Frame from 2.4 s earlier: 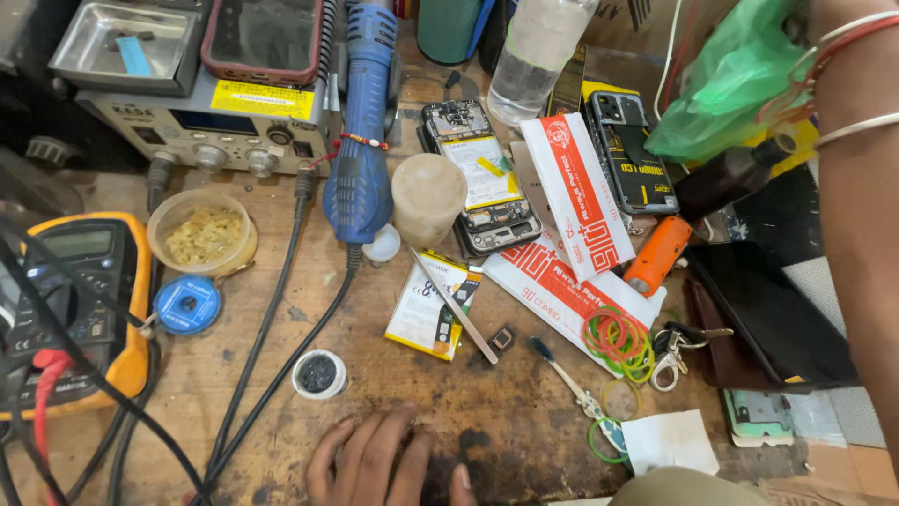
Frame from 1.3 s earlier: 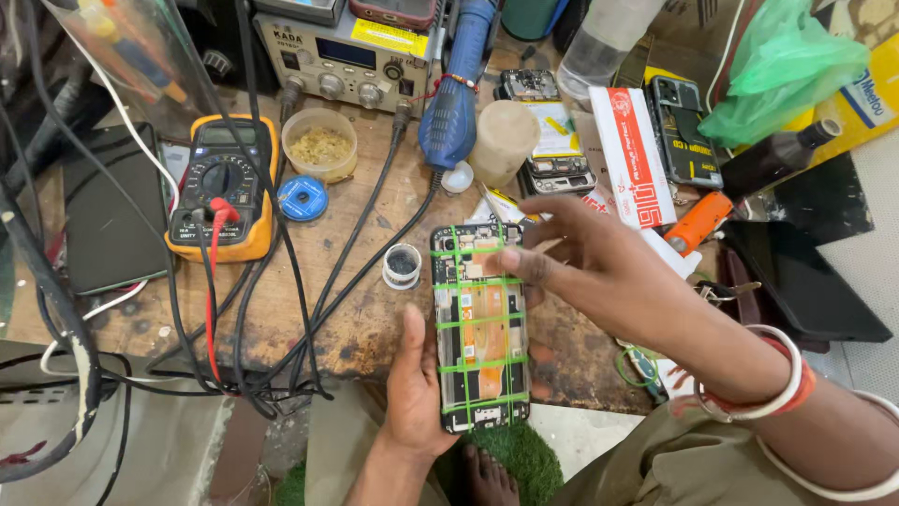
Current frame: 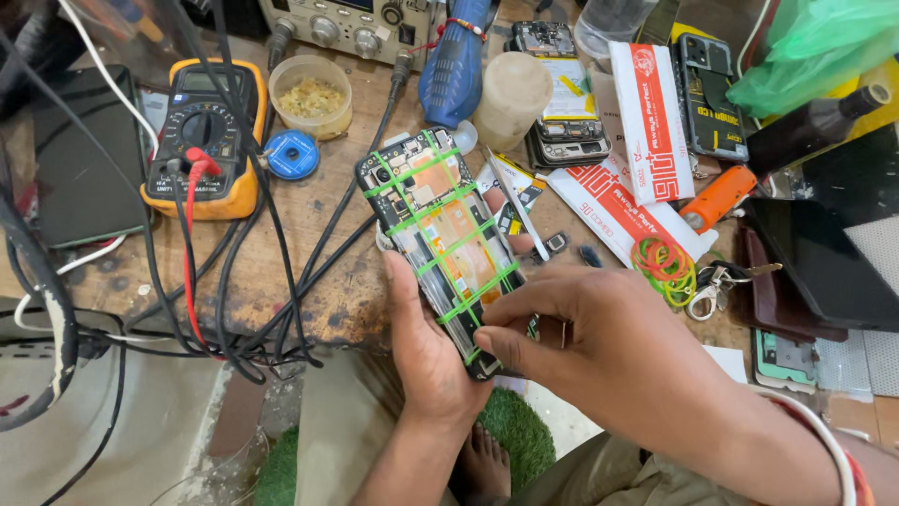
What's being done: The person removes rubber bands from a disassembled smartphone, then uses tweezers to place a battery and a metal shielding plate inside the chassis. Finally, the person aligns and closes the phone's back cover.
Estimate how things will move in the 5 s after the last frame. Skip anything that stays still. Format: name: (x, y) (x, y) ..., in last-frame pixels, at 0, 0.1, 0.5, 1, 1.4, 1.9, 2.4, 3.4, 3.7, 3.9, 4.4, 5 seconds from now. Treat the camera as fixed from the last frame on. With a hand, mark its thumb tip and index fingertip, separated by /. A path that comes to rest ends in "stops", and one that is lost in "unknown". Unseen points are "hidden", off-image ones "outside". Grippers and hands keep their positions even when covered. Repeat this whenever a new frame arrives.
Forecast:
opened smartphone chassis: (447, 250) (441, 249) (415, 247) (410, 231) (399, 228) (374, 235) (523, 263) (507, 282) stops
bunch of colored rubber bands: (663, 268) (663, 268) (663, 268) (663, 268) (663, 268) (663, 268) (663, 268) (663, 268) (649, 262) (668, 264) (794, 183) (720, 169)
green rubber band: (438, 264) (437, 267) (432, 271) (423, 261) (426, 274) (444, 322) (507, 291) hidden hidden hidden hidden hidden
green rubber band: (412, 173) (405, 171) (365, 176) (360, 166) (339, 163) (294, 185) (378, 196) (484, 211) stops
green rubber band: (431, 209) (425, 208) (392, 206) (393, 199) (377, 196) (347, 213) (411, 226) (495, 242) stops
green rubber band: (455, 247) (451, 246) (425, 236) (431, 228) (417, 227) (399, 232) (446, 249) (509, 273) stops
left hand: (378, 261)/(449, 191) (378, 264)/(442, 193) (355, 261)/(410, 188) (360, 261)/(416, 178) (337, 258)/(399, 164) (328, 287)/(369, 177) (528, 342)/(533, 266) (454, 266)/(517, 226) (452, 267)/(514, 227) stops
right hand: (493, 341)/(492, 318) (495, 342)/(494, 322) (498, 329)/(498, 326) (493, 327)/(493, 303) (507, 334)/(508, 327) (520, 396)/(520, 373) (529, 322)/(536, 297) (659, 305)/(633, 222) (659, 296)/(629, 256) (677, 274)/(654, 253) (800, 183)/(792, 159) (727, 192)/(710, 165)

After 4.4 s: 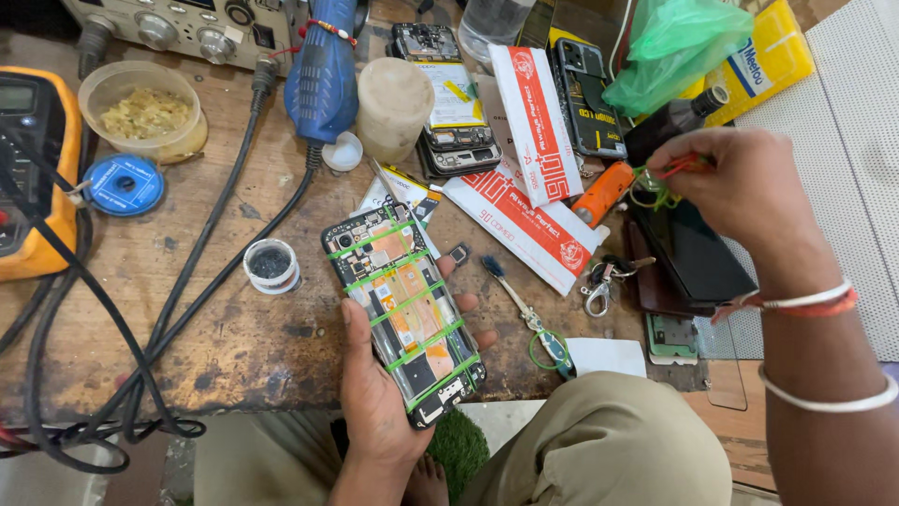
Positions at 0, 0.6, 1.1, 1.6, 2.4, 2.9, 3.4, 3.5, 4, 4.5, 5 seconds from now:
opened smartphone chassis: (403, 313) (400, 313) (406, 317) (378, 313) (326, 339) (435, 378) (413, 339) (407, 326) (382, 300) (389, 301) (405, 306)
bunch of colored rubber bands: (663, 180) (599, 174) (591, 182) stops
green rubber band: (545, 350) (545, 350) (562, 328) (460, 351) (444, 335) (480, 248) hidden hidden hidden hidden hidden
green rubber band: (371, 238) (367, 238) (376, 243) (331, 253) (261, 266) (420, 287) (400, 257) (387, 246) (356, 222) (369, 225) (384, 228)
green rubber band: (386, 271) (383, 271) (390, 275) (357, 280) (291, 300) (427, 325) (405, 291) (397, 279) (370, 255) (380, 256) (394, 261)
green rubber band: (406, 302) (403, 302) (408, 306) (385, 308) (323, 330) (436, 366) (414, 329) (406, 316) (385, 289) (395, 291) (406, 297)
left hand: (340, 307)/(406, 253) (336, 306)/(403, 251) (342, 308)/(413, 255) (315, 334)/(377, 255) (235, 358)/(313, 262) (361, 352)/(452, 311) (346, 314)/(426, 264) (340, 309)/(418, 260) (314, 290)/(392, 240) (332, 289)/(403, 245) (346, 278)/(423, 250)
right hand: (666, 182)/(658, 161) (606, 198)/(588, 173) (576, 311)/(579, 297) (463, 370)/(467, 345) (462, 362)/(472, 339) (491, 264)/(503, 251) (592, 204)/(605, 190) (523, 264)/(522, 248) (432, 399)/(409, 368) (438, 374)/(431, 353) (454, 397)/(443, 374)

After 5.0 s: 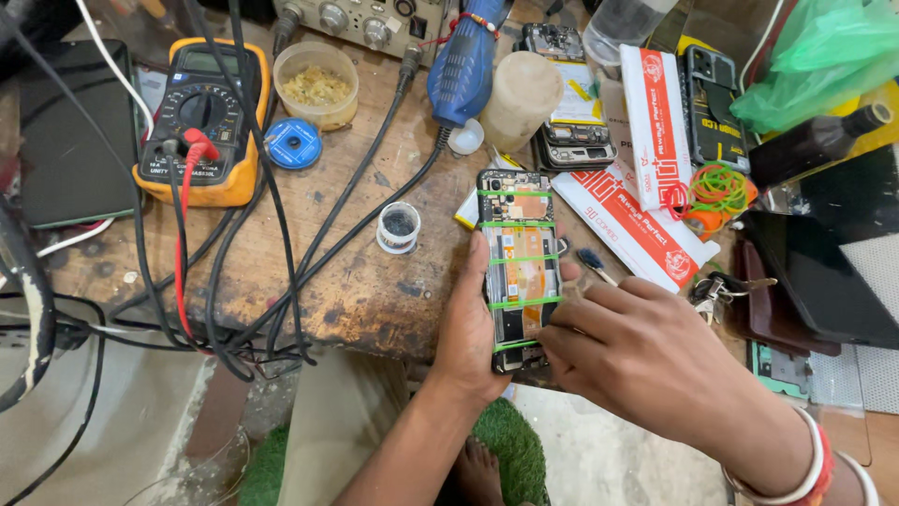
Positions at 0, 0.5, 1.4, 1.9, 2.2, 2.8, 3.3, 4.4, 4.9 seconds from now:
opened smartphone chassis: (520, 268) (520, 278) (531, 288) (531, 314) (532, 314) (529, 313) (518, 309) (518, 286) (528, 290)
small white jar: (399, 228) (399, 228) (399, 228) (388, 234) (380, 228) (384, 228) (329, 158) (347, 143) (347, 143)
white jar lid: (465, 136) (465, 136) (432, 83) (383, 217) (382, 217) (379, 217) (320, 146) (341, 131) (341, 131)
green rubber band: (514, 193) (515, 201) (536, 215) hidden hidden hidden hidden (524, 211) (537, 216)
green rubber band: (517, 225) (517, 232) (533, 244) hidden hidden hidden hidden (522, 243) (525, 246)
green rubber band: (523, 260) (514, 268) (534, 277) hidden hidden hidden hidden (518, 277) (517, 280)
left hand: (473, 232)/(545, 220) (469, 238)/(535, 235) (490, 246)/(551, 239) (496, 256)/(555, 265) (494, 261)/(541, 260) (496, 258)/(544, 262) (480, 252)/(530, 244) (475, 246)/(546, 238) (485, 250)/(545, 244)
right hand: (556, 360)/(549, 336) (541, 297)/(545, 282) (443, 132)/(460, 83) (391, 243)/(405, 217) (392, 233)/(390, 211) (384, 238)/(363, 197) (320, 181)/(323, 130) (545, 366)/(544, 349) (550, 302)/(546, 282)

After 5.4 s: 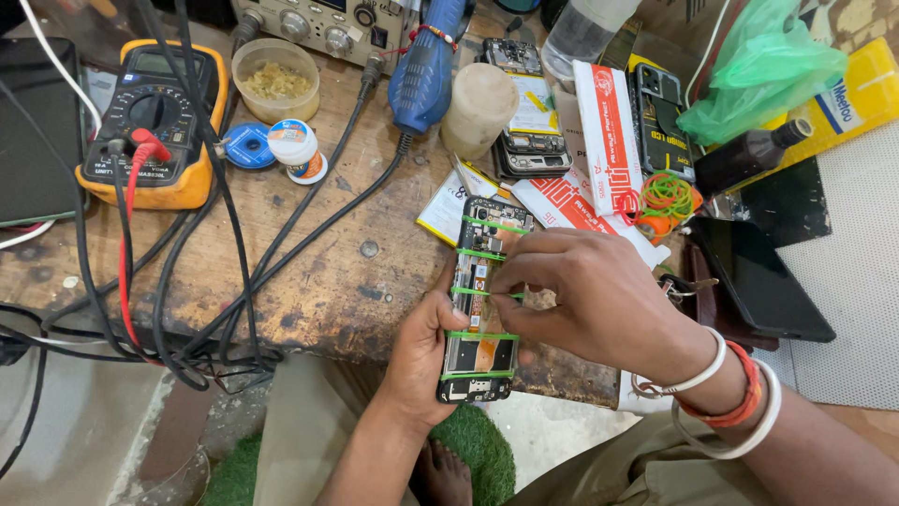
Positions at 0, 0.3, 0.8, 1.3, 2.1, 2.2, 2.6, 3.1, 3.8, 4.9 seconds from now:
opened smartphone chassis: (485, 299) (485, 297) (485, 298) (487, 303) (505, 316) (500, 315) (478, 312) (467, 307) (476, 306) (467, 308)
green rubber band: (497, 226) (494, 222) (493, 225) (496, 235) (574, 203) (571, 199) (555, 210) (507, 238) (622, 185) (531, 232)
green rubber band: (482, 254) (490, 255) (486, 255) (493, 262) (516, 286) (509, 284) (483, 277) (469, 268) (481, 265) (460, 269)
green rubber band: (475, 292) (487, 290) (489, 293) (490, 299) (503, 323) (499, 320) (475, 313) (465, 307) (476, 303) (458, 306)
left hand: (461, 312)/(500, 239) (459, 309)/(500, 245) (464, 313)/(500, 261) (467, 321)/(496, 248) (472, 349)/(517, 260) (461, 343)/(522, 268) (431, 334)/(514, 262) (416, 327)/(499, 256) (443, 328)/(503, 271) (449, 327)/(472, 238)
right hand: (507, 308)/(503, 291) (542, 241)/(537, 227) (519, 254)/(529, 235) (531, 258)/(530, 255) (600, 175)/(604, 200) (597, 180)/(604, 206) (594, 197)/(596, 229) (558, 233)/(560, 255) (553, 204)/(544, 179) (486, 299)/(495, 274)

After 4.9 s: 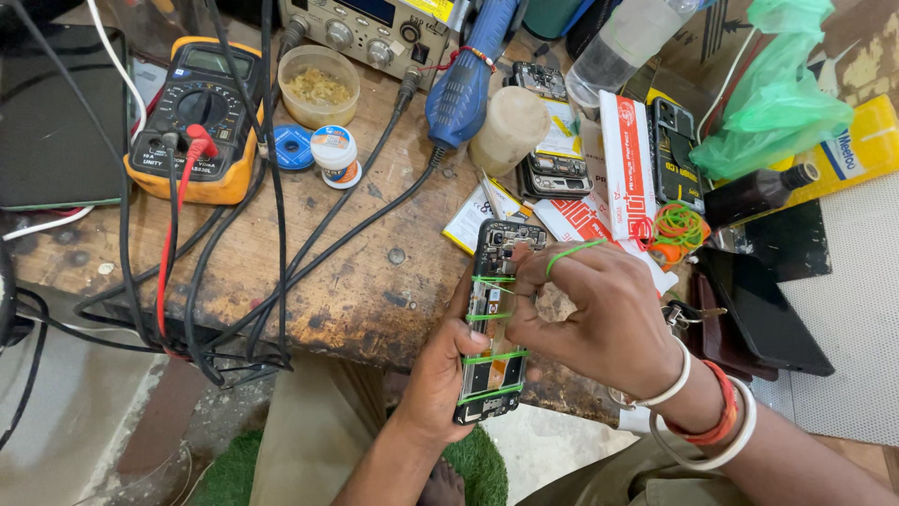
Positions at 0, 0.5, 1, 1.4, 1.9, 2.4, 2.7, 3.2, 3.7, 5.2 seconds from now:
opened smartphone chassis: (496, 320) (534, 319) (546, 359) (517, 343) (459, 318) (519, 351) (491, 326) (484, 327) (491, 333) (455, 321)
green rubber band: (569, 253) (610, 261) (669, 210) (609, 227) (593, 260) (691, 198) (639, 266) (553, 287) (548, 299) (593, 297)
green rubber band: (496, 282) (541, 283) (635, 242) (588, 258) (537, 289) (678, 192) (623, 265) (538, 286) (532, 302) (581, 299)
green rubber band: (487, 318) (522, 327) (558, 338) (514, 353) (459, 321) (519, 355) (491, 322) (472, 325) (486, 338) (488, 331)
left hand: (479, 337)/(504, 253) (516, 362)/(536, 273) (507, 401)/(569, 328) (469, 371)/(556, 307) (410, 342)/(491, 268) (486, 369)/(542, 305) (460, 351)/(509, 286) (469, 358)/(500, 264) (475, 364)/(497, 266) (422, 350)/(487, 301)
right hand: (518, 313)/(530, 290) (605, 325)/(568, 305) (670, 228)/(678, 253) (619, 244)/(634, 266) (599, 287)/(618, 305) (675, 227)/(622, 166) (567, 295)/(558, 273) (501, 349)/(497, 327) (517, 367)/(515, 361) (552, 382)/(539, 357)

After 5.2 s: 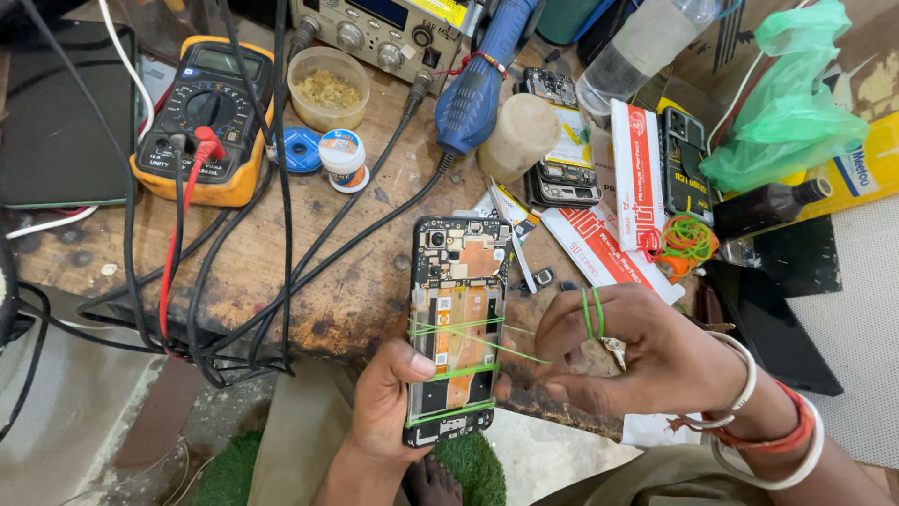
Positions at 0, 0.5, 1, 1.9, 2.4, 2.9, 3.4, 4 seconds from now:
opened smartphone chassis: (458, 329) (519, 344) (520, 377) (493, 349) (523, 373) (500, 368) (512, 365) (457, 325)
green rubber band: (600, 311) (670, 284) (705, 216) (724, 280) (712, 217) (732, 234) (725, 276) (558, 337)
green rubber band: (587, 312) (660, 286) (695, 213) (715, 280) (704, 219) (714, 228) (713, 273) (544, 336)
green rubber band: (492, 342) (561, 293) (634, 249) (571, 283) (616, 226) (658, 293) (588, 262) (505, 336)
left hand: (423, 358)/(491, 309) (496, 405)/(526, 302) (472, 416)/(548, 349) (464, 375)/(507, 296) (477, 388)/(557, 351) (444, 366)/(542, 339) (474, 382)/(544, 336) (401, 300)/(479, 269)
right hand: (555, 397)/(543, 370) (612, 326)/(579, 309) (657, 239)/(632, 244) (754, 365)/(637, 265) (760, 216)/(658, 183) (732, 268)/(711, 312) (668, 302)/(629, 274) (506, 380)/(493, 352)

